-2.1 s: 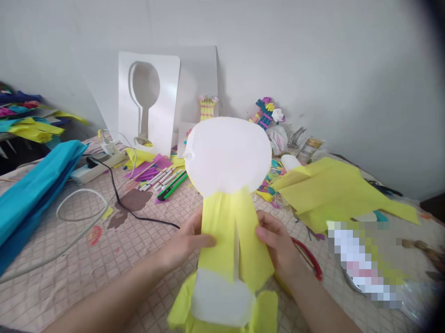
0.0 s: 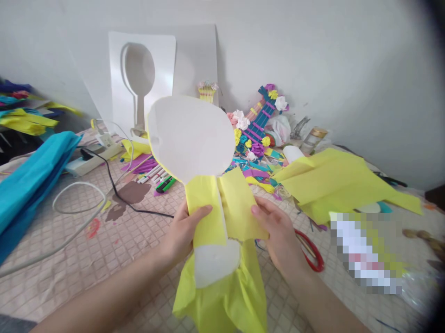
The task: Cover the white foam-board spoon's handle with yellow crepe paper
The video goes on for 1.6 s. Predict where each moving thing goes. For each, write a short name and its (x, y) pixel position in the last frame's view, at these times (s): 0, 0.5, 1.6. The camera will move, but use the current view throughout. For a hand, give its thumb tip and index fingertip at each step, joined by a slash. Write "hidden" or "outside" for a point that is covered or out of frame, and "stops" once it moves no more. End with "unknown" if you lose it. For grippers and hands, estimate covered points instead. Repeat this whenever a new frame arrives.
left hand: (214, 206)/(209, 196) (214, 205)/(211, 194) (203, 193)/(213, 195)
right hand: (251, 209)/(249, 199) (255, 205)/(252, 203) (269, 195)/(268, 198)

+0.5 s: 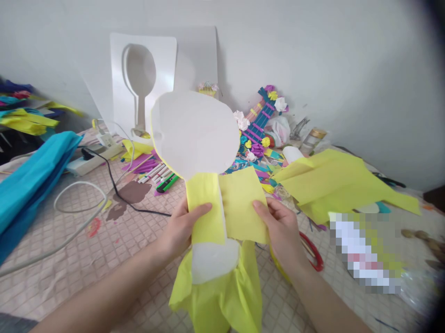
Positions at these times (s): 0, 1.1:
left hand: (214, 204)/(211, 193) (204, 192)/(213, 194)
right hand: (255, 204)/(252, 202) (268, 195)/(268, 198)

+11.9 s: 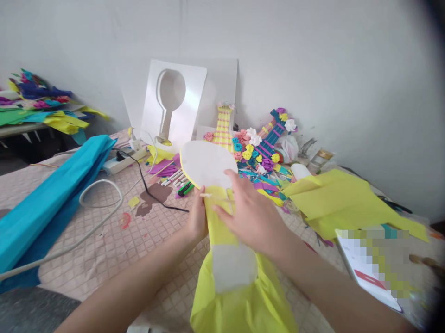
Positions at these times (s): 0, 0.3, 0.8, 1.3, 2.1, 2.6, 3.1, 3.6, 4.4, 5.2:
thin wooden stick: (216, 197) (241, 196) (239, 191) (239, 199) (244, 190) (224, 212) (222, 209) (234, 206) (235, 215) (244, 232)
left hand: (206, 185)/(213, 177) (206, 186)/(217, 181) (207, 186)/(214, 180) (208, 188)/(224, 187) (221, 194)/(213, 180) (205, 185)/(223, 177) (205, 186)/(218, 174) (202, 185)/(216, 178) (206, 185)/(220, 180) (208, 188)/(220, 182)
right hand: (222, 203)/(226, 174) (235, 201)/(242, 210) (226, 206)/(228, 210) (230, 208)/(234, 213) (240, 200)/(238, 195) (230, 215)/(226, 216) (231, 214)/(224, 217) (240, 208)/(234, 208) (244, 216)/(235, 216) (252, 233)/(244, 234)

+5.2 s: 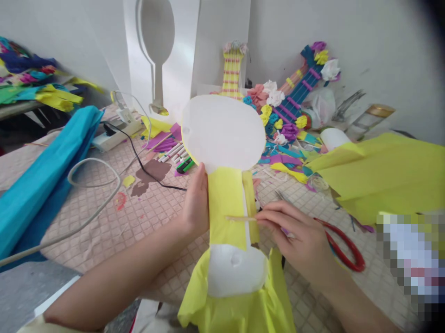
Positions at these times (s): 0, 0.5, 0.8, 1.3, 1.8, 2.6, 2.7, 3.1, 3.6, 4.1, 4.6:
white foam-board spoon with yellow crepe paper: (228, 202) (230, 204) (232, 206) (230, 206) (229, 205) (211, 172) (207, 182) (212, 259) (215, 272) (211, 264) (218, 257)
thin wooden stick: (254, 219) (322, 203) (319, 262) (304, 276) (295, 299) (428, 163) (421, 168) (394, 188) (292, 286) outside (237, 295)
left hand: (206, 163)/(223, 155) (208, 164)/(227, 159) (212, 167)/(235, 162) (210, 166)/(231, 161) (207, 165)/(228, 160) (169, 155)/(174, 147) (170, 174)/(167, 175) (191, 253)/(186, 230) (201, 271)/(198, 238) (204, 282)/(188, 250) (221, 299)/(207, 303)
right hand: (265, 221)/(255, 222) (302, 215)/(298, 208) (279, 248)/(277, 250) (261, 258)/(248, 259) (264, 285)/(247, 283) (380, 180)/(364, 185) unknown

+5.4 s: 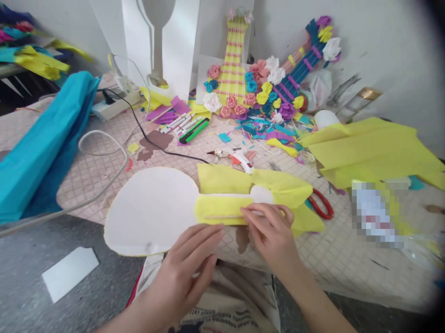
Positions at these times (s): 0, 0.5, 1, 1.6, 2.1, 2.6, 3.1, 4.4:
thin wooden stick: (236, 216) (236, 214) (236, 207) (233, 197) (234, 214) (235, 221) (316, 184) hidden
left hand: (211, 261)/(228, 235) (236, 262)/(240, 227) (242, 258)/(238, 216) (238, 248)/(231, 205) (239, 271)/(235, 219) (222, 273)/(239, 246) (205, 257)/(227, 242) (202, 201)/(208, 196)
right hand: (251, 220)/(239, 212) (239, 235)/(236, 212) (236, 231)/(235, 207) (234, 221)/(233, 199) (237, 236)/(235, 213) (249, 217)/(241, 222) (305, 186)/(298, 186) (243, 198)/(238, 196)

